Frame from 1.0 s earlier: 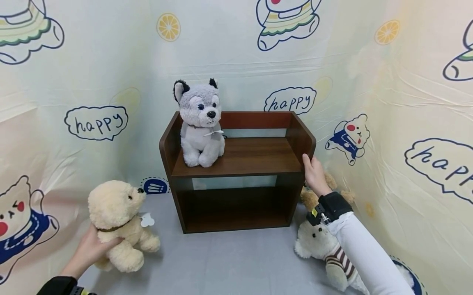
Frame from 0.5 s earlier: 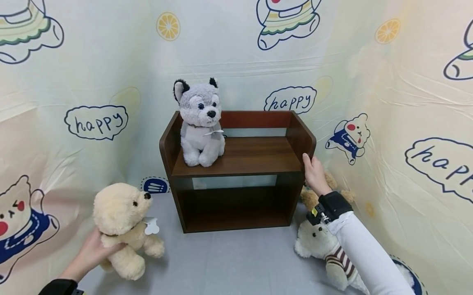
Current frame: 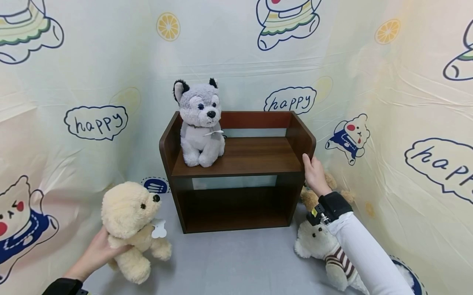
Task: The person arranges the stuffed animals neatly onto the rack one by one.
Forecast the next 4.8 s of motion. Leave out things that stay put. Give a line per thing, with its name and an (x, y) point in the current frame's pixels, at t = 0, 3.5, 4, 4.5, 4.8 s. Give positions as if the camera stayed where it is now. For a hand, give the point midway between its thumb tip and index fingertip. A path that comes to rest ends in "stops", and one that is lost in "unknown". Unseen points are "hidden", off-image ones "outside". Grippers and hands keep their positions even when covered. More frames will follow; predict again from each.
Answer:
cream plush puppy: (134, 230) hidden hidden hidden (222, 192)

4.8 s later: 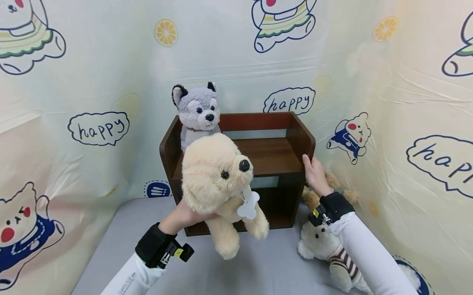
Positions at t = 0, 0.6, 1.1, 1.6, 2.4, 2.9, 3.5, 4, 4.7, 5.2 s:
cream plush puppy: (221, 194) (231, 178) (237, 166) (243, 152) (258, 141) (263, 144) (260, 143) (260, 141) (262, 136) (265, 132)
left hand: (215, 196) (223, 182) (230, 171) (233, 157) (244, 145) (248, 144) (246, 141) (246, 141) (244, 137) (244, 135)

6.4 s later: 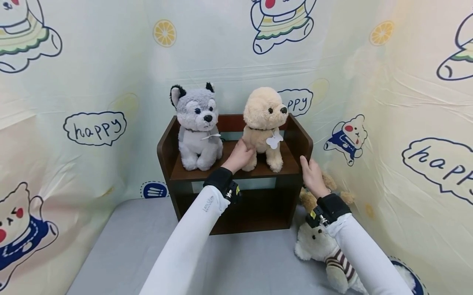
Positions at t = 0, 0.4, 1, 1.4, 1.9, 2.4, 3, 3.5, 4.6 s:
left hand: (242, 141) (243, 151) (238, 169) (237, 180) (232, 194) (222, 203) (210, 212) (199, 216) (175, 219)

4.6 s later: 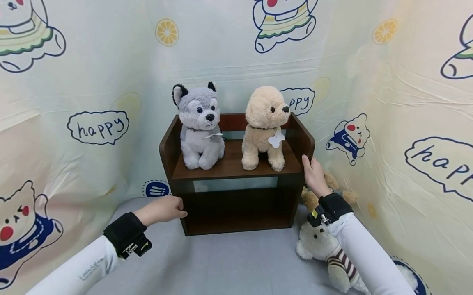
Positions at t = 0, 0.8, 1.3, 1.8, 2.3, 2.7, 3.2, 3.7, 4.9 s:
left hand: (177, 217) (164, 201) (160, 193) (160, 186) (161, 179) (162, 174) (161, 168) (162, 166) unknown

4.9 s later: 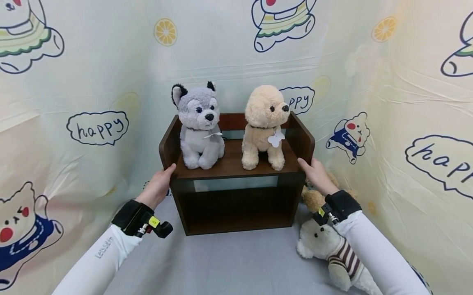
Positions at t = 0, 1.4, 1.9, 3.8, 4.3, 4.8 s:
right hand: (294, 156) (300, 180) (304, 192) (321, 229) (323, 231) (325, 236)

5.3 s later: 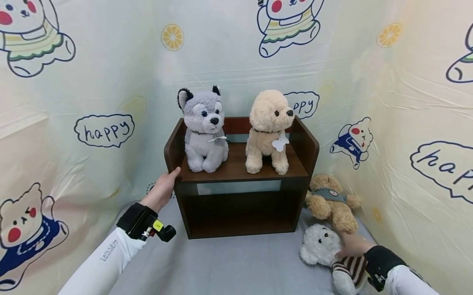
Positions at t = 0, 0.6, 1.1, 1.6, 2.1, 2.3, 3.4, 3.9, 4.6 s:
white teddy bear in striped sweater: (346, 261) (345, 261) (345, 261) (344, 261) (344, 262) (344, 262) (343, 262) (342, 264) (331, 263)
right hand: (328, 242) (331, 250) (330, 251) (329, 252) (327, 251) (327, 252) (326, 253) (325, 253) (309, 254)

